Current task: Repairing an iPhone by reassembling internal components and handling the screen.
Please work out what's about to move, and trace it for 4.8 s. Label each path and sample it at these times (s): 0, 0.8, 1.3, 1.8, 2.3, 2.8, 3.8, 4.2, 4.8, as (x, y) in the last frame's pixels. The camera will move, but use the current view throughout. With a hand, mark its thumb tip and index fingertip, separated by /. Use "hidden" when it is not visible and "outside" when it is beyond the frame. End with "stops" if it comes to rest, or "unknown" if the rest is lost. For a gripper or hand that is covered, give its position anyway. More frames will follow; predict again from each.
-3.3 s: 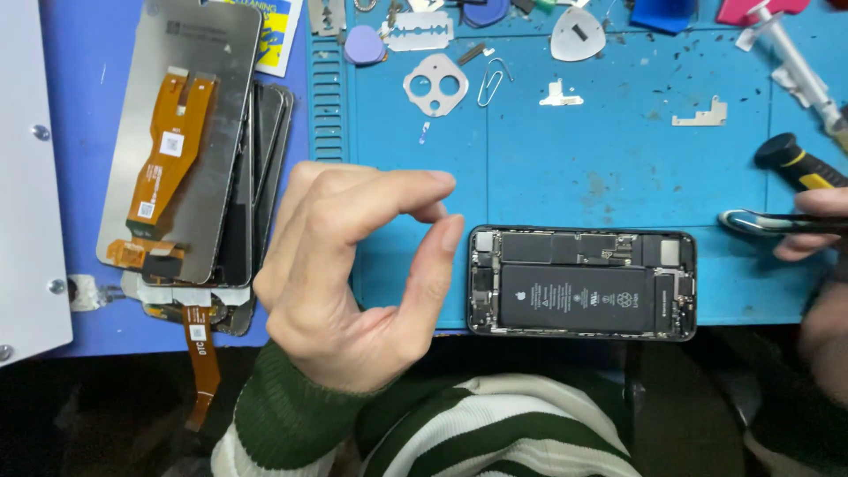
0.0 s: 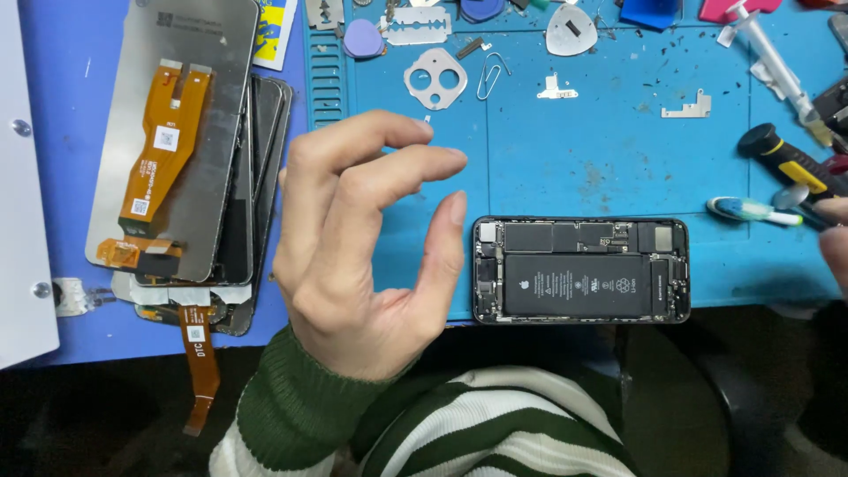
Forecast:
black tweezers: (814, 212) (678, 108) (628, 87) (605, 140) (654, 152) (635, 136) (638, 103) (628, 119) (687, 102)
small T-shaped metal bracket: (555, 90) (555, 90) (555, 90) (557, 130) (558, 140) (565, 132) (566, 133) (562, 138) (560, 141)
left hand: (448, 186)/(448, 164) (431, 196)/(436, 179) (430, 199)/(439, 179) (437, 199)/(440, 174) (435, 197)/(444, 176) (434, 188)/(445, 163) (422, 181)/(396, 127) (430, 184)/(377, 127) (444, 185)/(387, 130)
right hand: (804, 225)/(792, 202) (610, 109)/(600, 100) (580, 103)/(577, 75) (595, 129)/(575, 110) (586, 165)/(591, 131) (565, 141)/(577, 120) (557, 146)/(577, 121) (560, 149)/(570, 138) (592, 133)/(599, 113)

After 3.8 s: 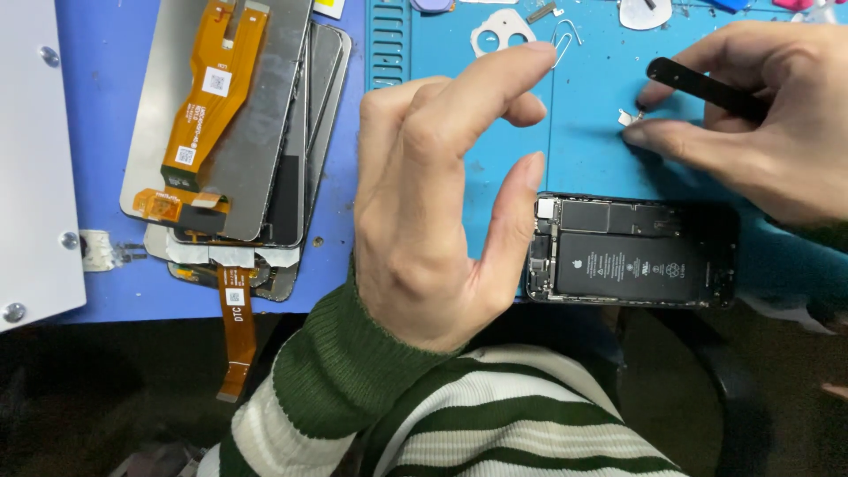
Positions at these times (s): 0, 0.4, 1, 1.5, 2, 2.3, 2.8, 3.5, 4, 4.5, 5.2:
black tweezers: (716, 91) (704, 106) (768, 93) (698, 113) (715, 95) (714, 99) (715, 84) (690, 121) (663, 111) (656, 119) (698, 142)
small T-shaped metal bracket: (629, 118) (625, 122) (621, 126) (619, 119) (622, 124) (624, 127) (628, 127) hidden hidden hidden (595, 206)
left hand: (521, 142)/(524, 73) (520, 149)/(500, 72) (534, 152)/(509, 77) (540, 156)/(512, 81) (535, 154)/(543, 91) (539, 157)/(541, 93) (528, 155)/(531, 86) (544, 166)/(529, 84) (509, 160)/(522, 75) (530, 173)/(498, 88) (554, 189)/(566, 190)
right hand: (621, 130)/(643, 106) (624, 134)/(635, 123) (658, 120)/(667, 100) (620, 131)/(618, 124) (628, 120)/(644, 107) (631, 154)/(617, 91) (631, 147)/(633, 100) (633, 141)/(632, 121) (652, 146)/(636, 115) (634, 144)/(633, 116) (616, 204)/(622, 167)

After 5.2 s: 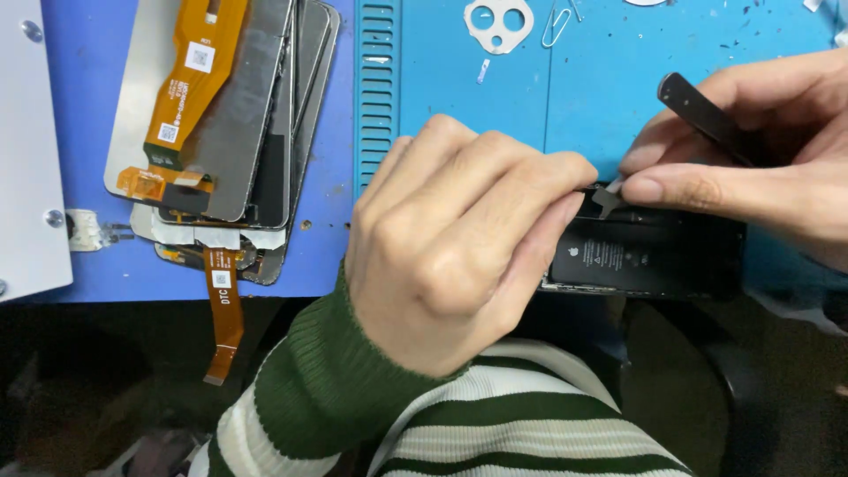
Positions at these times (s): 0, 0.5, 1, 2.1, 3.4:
black tweezers: (722, 130) (693, 144) (689, 135) (665, 145) (718, 161)
small T-shaped metal bracket: (608, 197) (591, 215) (590, 209) (585, 215) (599, 196)
left hand: (566, 179)/(579, 180) (563, 183)/(558, 206) (568, 198)/(542, 226) (562, 200)/(546, 234) (578, 182)/(556, 204)
right hand: (630, 195)/(638, 156) (611, 197)/(631, 123) (621, 179)/(636, 134) (597, 201)/(591, 174) (629, 214)/(620, 189)

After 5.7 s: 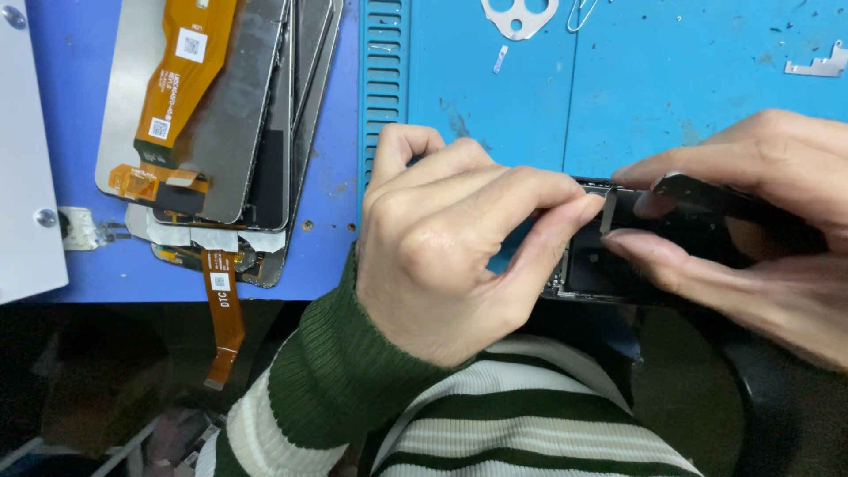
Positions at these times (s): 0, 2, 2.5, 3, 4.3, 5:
black tweezers: (745, 215) hidden hidden (705, 216) hidden (746, 208)
small T-shaped metal bracket: (607, 209) hidden hidden (609, 230) (657, 255) (659, 234)
left hand: (589, 189)/(572, 210) (445, 210)/(508, 201) (456, 211)/(509, 206) (464, 211)/(518, 206) (488, 144)/(514, 170) (505, 177)/(525, 184)

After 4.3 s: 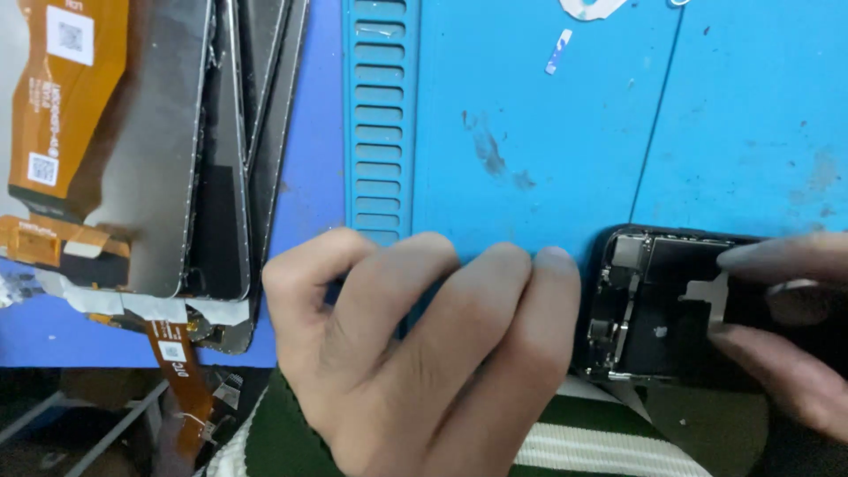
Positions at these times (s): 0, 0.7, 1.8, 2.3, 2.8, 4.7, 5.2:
black tweezers: hidden outside (846, 261) (841, 264) (835, 269) hidden hidden
small T-shaped metal bracket: (712, 294) (725, 281) (693, 270) (664, 353) (667, 295) (688, 421) (693, 432)
left hand: (528, 254)/(563, 275) (562, 352)/(582, 309) (570, 374)/(598, 310) (593, 315)/(607, 327) (614, 332)/(625, 327) (610, 360)/(646, 344) (669, 407)/(629, 397)
right hand: (724, 324)/(735, 254) (744, 316)/(754, 246) (721, 318)/(720, 239) unknown

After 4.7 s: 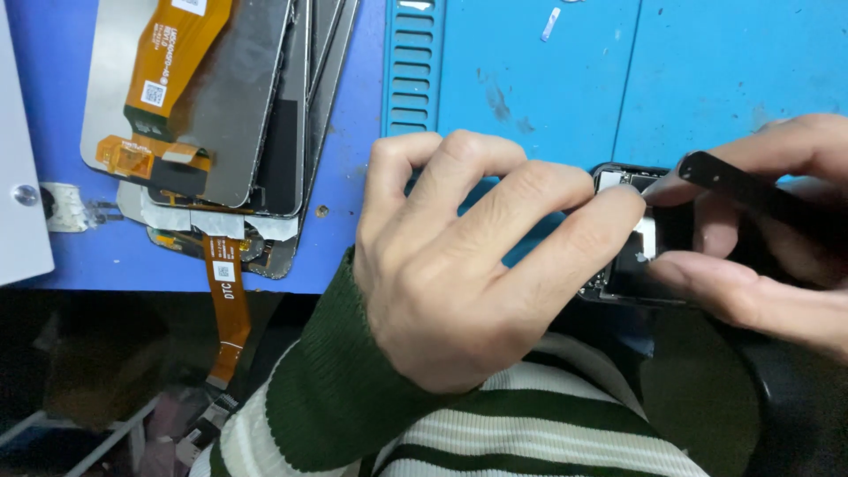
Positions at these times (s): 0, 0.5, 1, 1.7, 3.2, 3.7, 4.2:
black tweezers: hidden hidden (780, 195) (808, 212) hidden hidden (789, 292)
small T-shaped metal bracket: (645, 235) (649, 244) (661, 234) (661, 234) hidden (628, 224) (626, 216)
left hand: (589, 185)/(617, 199) (630, 217)/(606, 239) (648, 216)/(626, 223) (587, 198)/(632, 224) (516, 254)/(570, 271) (573, 287)/(612, 241) (558, 278)/(606, 234)

